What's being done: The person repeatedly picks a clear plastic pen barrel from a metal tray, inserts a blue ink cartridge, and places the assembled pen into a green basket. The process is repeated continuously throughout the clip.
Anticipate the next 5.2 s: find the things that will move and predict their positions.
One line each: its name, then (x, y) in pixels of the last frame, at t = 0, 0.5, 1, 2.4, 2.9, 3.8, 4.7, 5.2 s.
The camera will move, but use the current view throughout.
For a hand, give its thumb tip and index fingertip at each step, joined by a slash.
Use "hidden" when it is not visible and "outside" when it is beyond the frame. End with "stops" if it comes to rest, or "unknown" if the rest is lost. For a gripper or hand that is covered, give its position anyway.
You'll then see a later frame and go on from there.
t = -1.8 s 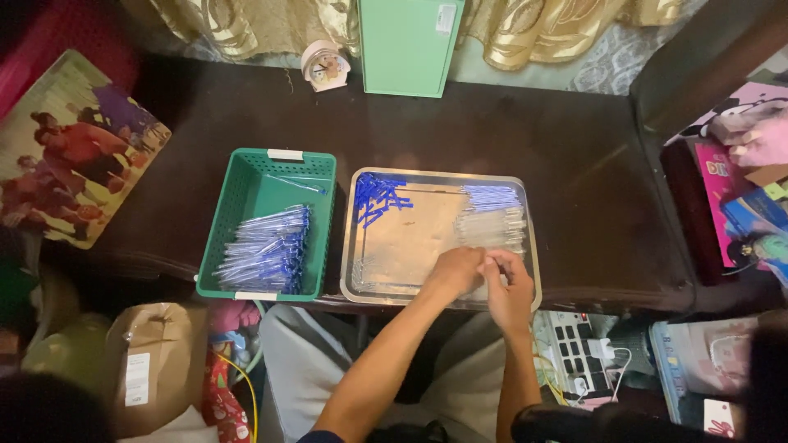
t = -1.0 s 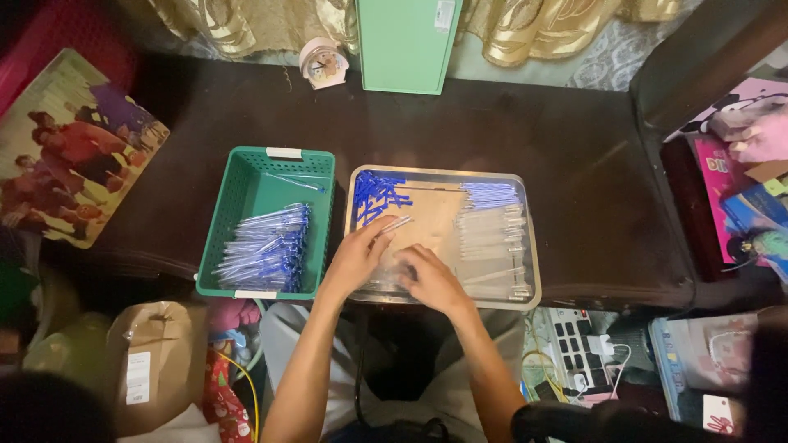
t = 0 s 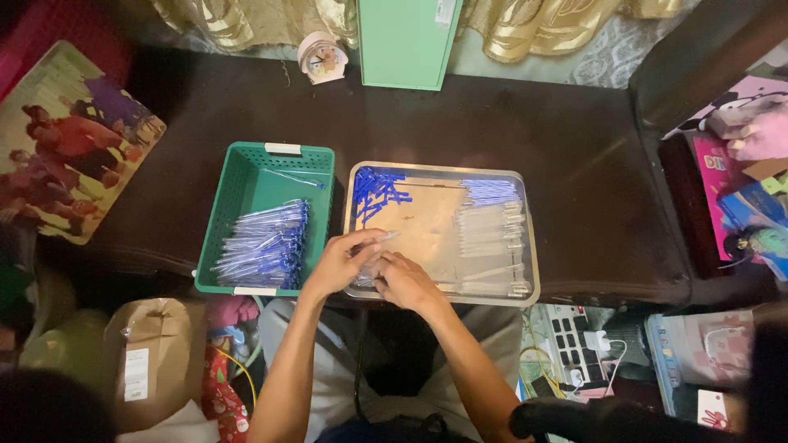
right hand: (378, 286)/(379, 278) (382, 286)/(382, 277) (408, 264)/(407, 254) (411, 252)/(398, 238) (458, 206)/(451, 196) (484, 197)/(479, 192) stops

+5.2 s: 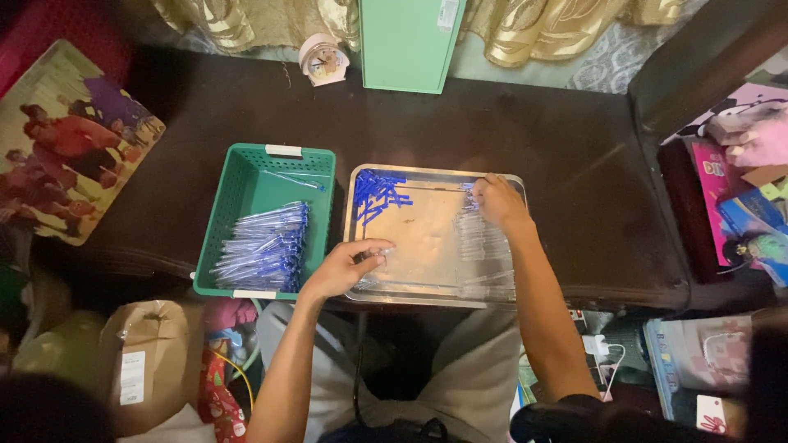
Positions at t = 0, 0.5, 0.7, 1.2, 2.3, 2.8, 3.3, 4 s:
blue ink cartridge: (483, 192) (458, 216) (433, 243) (403, 254) (388, 254) (381, 255) stops
right hand: (482, 204)/(480, 197) (444, 221)/(438, 215) (420, 247)/(413, 241) (405, 260)/(392, 252) (406, 257)/(397, 249) (401, 240)/(389, 233) (409, 223)/(402, 206) (406, 209)/(405, 198)

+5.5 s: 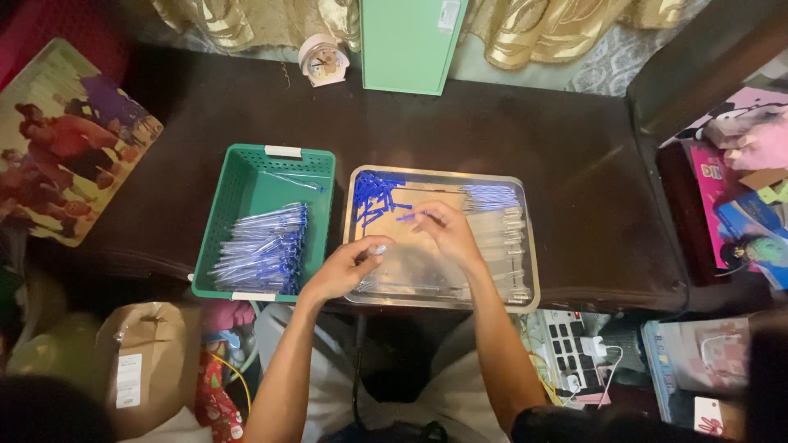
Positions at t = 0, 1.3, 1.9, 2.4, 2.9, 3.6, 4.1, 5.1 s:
clear plastic pen barrel: (369, 252) (378, 267) (379, 270) (380, 268) (368, 275) (368, 277) (368, 276) (312, 253)
blue pen cap: (408, 217) (408, 256) (404, 262) (413, 258) (406, 266) (407, 269) (408, 269) (346, 250)
left hand: (378, 261)/(392, 242) (398, 264)/(397, 260) (402, 269)/(397, 265) (402, 265)/(399, 263) (396, 268)/(397, 270) (388, 282)/(382, 284) (394, 277)/(395, 269) (339, 253)/(348, 248)
right hand: (413, 215)/(409, 207) (410, 256)/(418, 246) (408, 262)/(414, 256) (421, 254)/(425, 249) (411, 265)/(414, 263) (418, 264)/(420, 265) (416, 263)/(422, 262) (439, 250)/(436, 239)

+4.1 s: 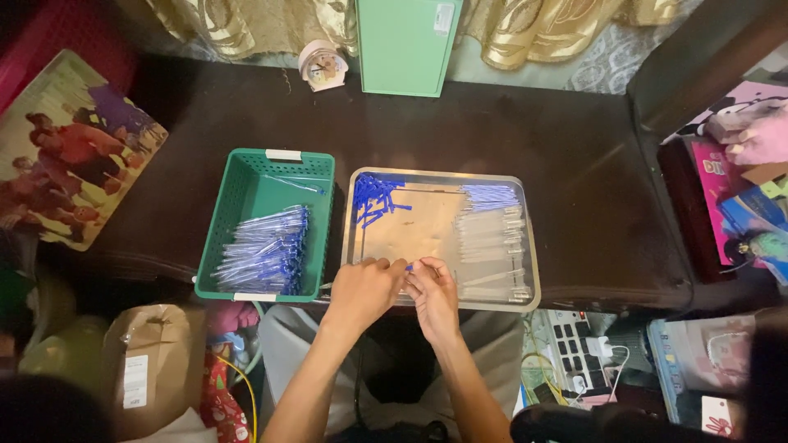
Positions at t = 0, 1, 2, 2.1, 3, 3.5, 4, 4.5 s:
clear plastic pen barrel: (369, 276) (314, 252) (252, 249) (251, 250) hidden hidden hidden hidden
blue pen cap: (409, 267) (347, 249) (279, 243) (279, 244) hidden hidden hidden hidden
left hand: (396, 275)/(396, 268) (341, 253)/(350, 248) (268, 268)/(281, 253) (264, 271)/(278, 257) (372, 260)/(380, 260) (483, 272)/(486, 255) (484, 277)/(489, 259) (496, 281)/(503, 261)
right hand: (418, 262)/(423, 261) (440, 249)/(437, 238) (492, 263)/(491, 255) (495, 264)/(494, 257) (498, 265)/(496, 257) (507, 265)/(508, 256) (501, 261)/(500, 253) (499, 260)/(499, 252)

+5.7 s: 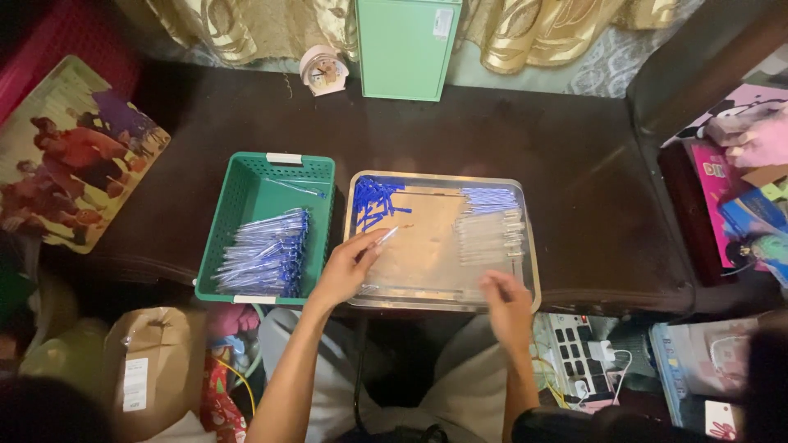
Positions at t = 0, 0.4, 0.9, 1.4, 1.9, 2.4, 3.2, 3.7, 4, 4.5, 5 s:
clear plastic pen barrel: (379, 240) (365, 243) (351, 237) (354, 240) (355, 242) (354, 240) (361, 244) (362, 248) (366, 250) (382, 255) (383, 250)
left hand: (379, 254)/(390, 234) (372, 255)/(378, 239) (355, 243)/(364, 233) (358, 246)/(366, 234) (362, 248)/(369, 237) (359, 246)/(368, 234) (363, 253)/(371, 236) (366, 259)/(374, 244) (369, 262)/(378, 246) (386, 267)/(393, 253) (386, 256)/(391, 250)
right hand: (484, 280)/(485, 275) (409, 289)/(402, 276) (479, 278)/(487, 276) (477, 282)/(477, 279) (432, 274)/(435, 271) (418, 264)/(409, 257) (388, 235)/(384, 229) (387, 241)/(381, 238) (393, 246)/(382, 240) (415, 252)/(395, 235) (492, 207)/(486, 199)

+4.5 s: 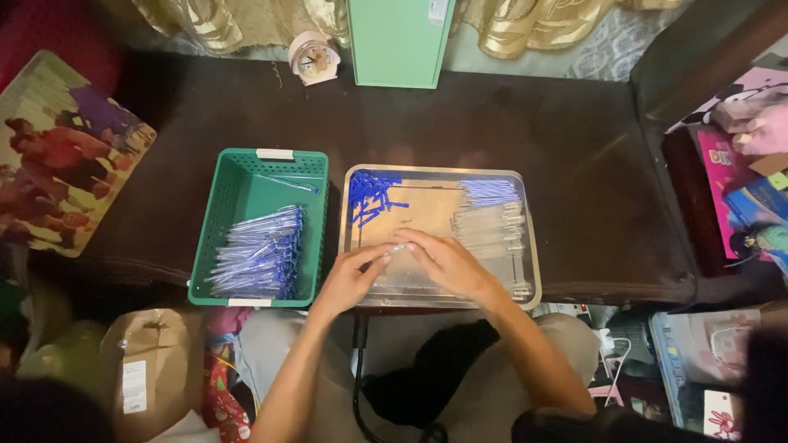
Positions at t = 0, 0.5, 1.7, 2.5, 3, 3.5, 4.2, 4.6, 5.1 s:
pile of clear pen barrels: (489, 233) (489, 233) (490, 253) (488, 263) (492, 274) (493, 276) (491, 275) stops
right hand: (417, 248)/(397, 231) (497, 198)/(490, 190) (486, 230)/(485, 226) (476, 239)/(481, 239) (490, 234)/(488, 251) (492, 239)/(489, 251) (484, 247)/(486, 241) (480, 252)/(488, 257) (480, 251)/(484, 254)

